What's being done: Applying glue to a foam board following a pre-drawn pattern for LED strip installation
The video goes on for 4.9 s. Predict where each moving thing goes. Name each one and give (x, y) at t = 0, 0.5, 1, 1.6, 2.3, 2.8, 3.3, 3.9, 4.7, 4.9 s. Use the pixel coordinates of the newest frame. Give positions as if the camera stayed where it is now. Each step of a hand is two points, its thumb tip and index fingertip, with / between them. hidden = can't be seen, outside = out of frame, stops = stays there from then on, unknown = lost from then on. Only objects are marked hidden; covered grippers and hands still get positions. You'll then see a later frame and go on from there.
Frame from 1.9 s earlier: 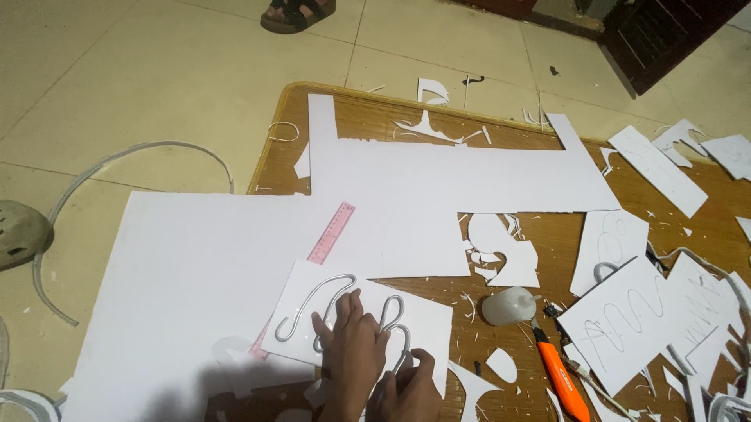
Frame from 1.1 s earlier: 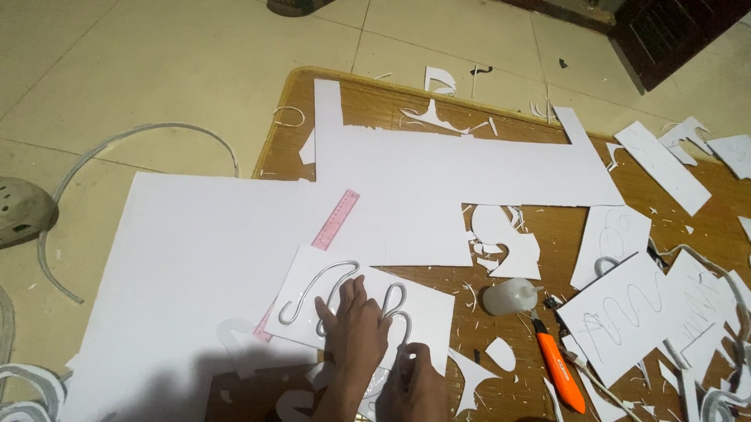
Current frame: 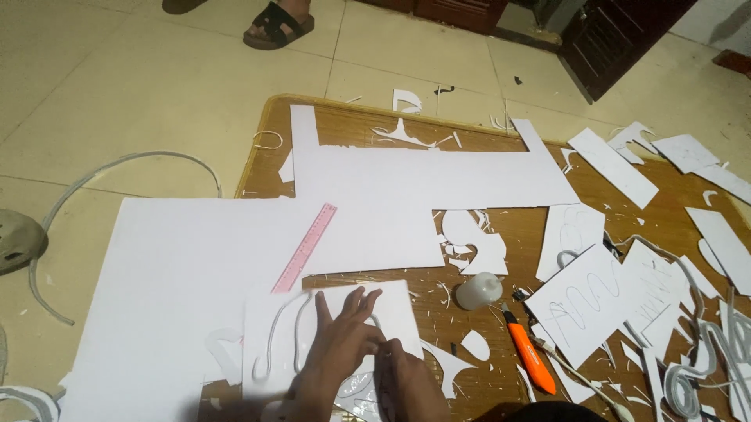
small white foam board: (331, 340) (322, 352) (323, 352) (326, 343) (323, 339) (322, 341) (323, 343) (322, 339) stops
translucent glue bottle: (478, 292) (478, 292) (478, 292) (480, 293) (450, 320) (418, 358) (390, 391) (391, 388) (434, 360) (465, 314)
left hand: (376, 351)/(380, 348) (379, 353)/(378, 350) (373, 336)/(375, 336) (360, 313)/(358, 308) (357, 316)/(350, 298) (355, 315)/(348, 298) (355, 315)/(350, 298) stops
right hand: (387, 377)/(386, 353) (395, 378)/(396, 369) (411, 382)/(402, 360) (462, 310)/(504, 300) (438, 330)/(456, 311) unknown

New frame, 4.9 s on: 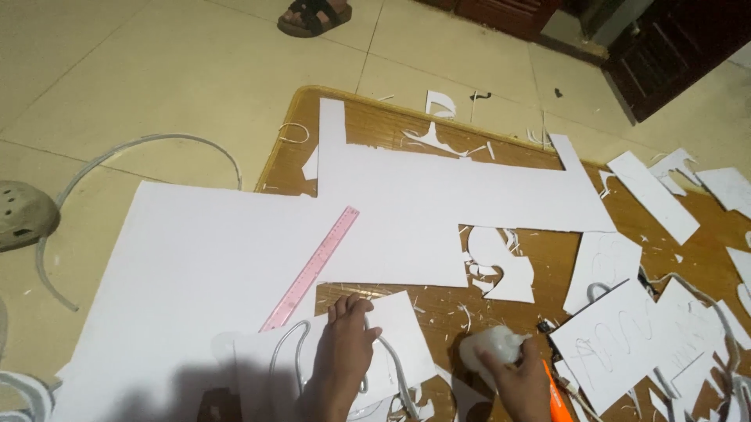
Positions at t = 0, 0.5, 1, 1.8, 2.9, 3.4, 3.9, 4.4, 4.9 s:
translucent glue bottle: (490, 349) (489, 322) stops
left hand: (372, 333)/(369, 310) (383, 339)/(384, 342) (379, 340)/(382, 343) (380, 341)/(384, 351) (380, 352)/(384, 359) (383, 362)/(383, 360) (379, 363)/(383, 360) stops
right hand: (482, 357)/(509, 350) (434, 369)/(436, 369) (399, 384)/(398, 371) (394, 393)/(392, 387) (392, 392)/(389, 385) (392, 390)/(390, 386) (395, 392)/(391, 386) (394, 397)/(390, 393) (392, 405)/(391, 403)

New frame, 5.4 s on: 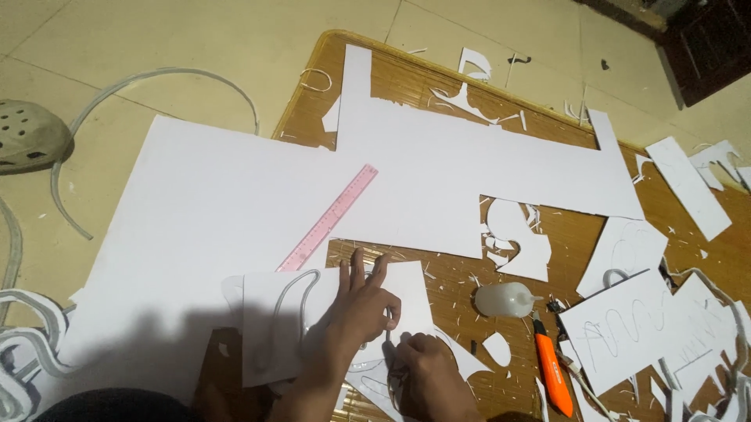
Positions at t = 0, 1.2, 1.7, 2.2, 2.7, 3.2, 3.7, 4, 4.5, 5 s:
translucent glue bottle: (505, 300) (505, 300) (509, 299) (448, 350) (440, 354) (438, 353) (438, 350) (437, 349) (437, 347) (486, 309)
left hand: (388, 325)/(390, 323) (389, 335)/(398, 304) stops
right hand: (394, 361)/(388, 359) (481, 322)/(525, 317) (494, 300)/(520, 291) (448, 384)/(447, 333) (439, 378)/(444, 336) (437, 379)/(442, 339) (438, 373)/(446, 333) (436, 374)/(445, 335) (439, 370)/(447, 330) (478, 330)/(494, 296)

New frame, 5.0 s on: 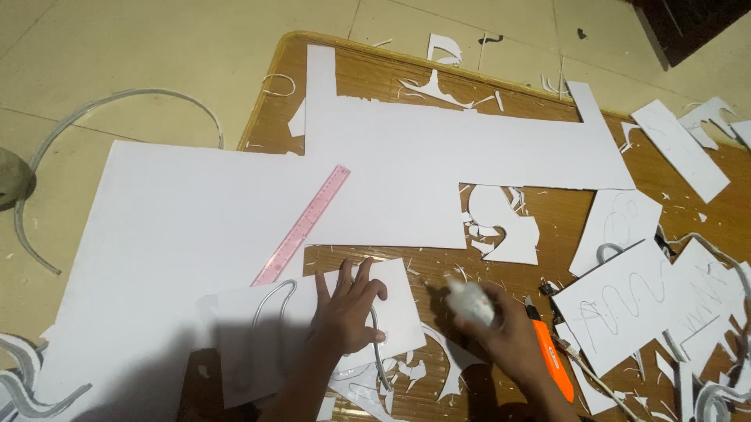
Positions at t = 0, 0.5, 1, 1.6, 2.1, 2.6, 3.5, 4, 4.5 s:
translucent glue bottle: (469, 302) (490, 307) stops
left hand: (377, 340)/(375, 305) (379, 346)/(373, 324) (368, 360)/(375, 345) (363, 357)/(370, 351) (360, 358)/(370, 347) (362, 358)/(367, 319) (369, 359)/(383, 284) stops
right hand: (460, 325)/(476, 288) (473, 331)/(482, 334) (379, 392)/(383, 357) (408, 366)/(388, 348) (392, 354)/(376, 331) (396, 351)/(383, 331) (403, 348)/(388, 335) (386, 342)/(385, 337) (391, 351)/(384, 336)

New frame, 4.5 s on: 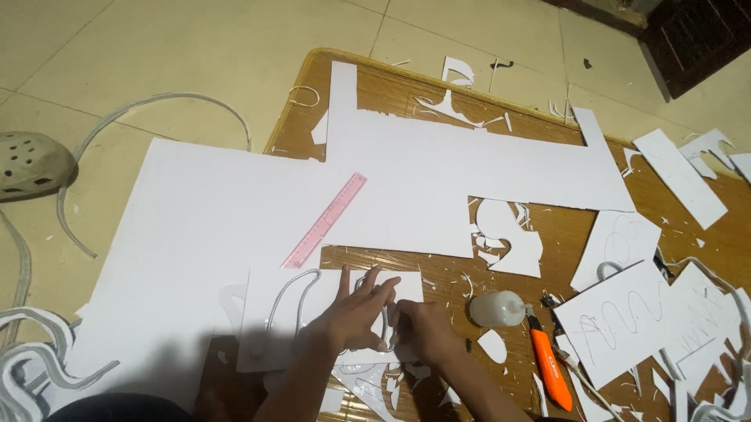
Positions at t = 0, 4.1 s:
small white foam board: (332, 318) (345, 328)
grey LED strip bent into letters: (331, 315) (333, 331)
left hand: (381, 351)/(396, 281) outside
right hand: (402, 346)/(396, 331) (386, 324)/(406, 330)

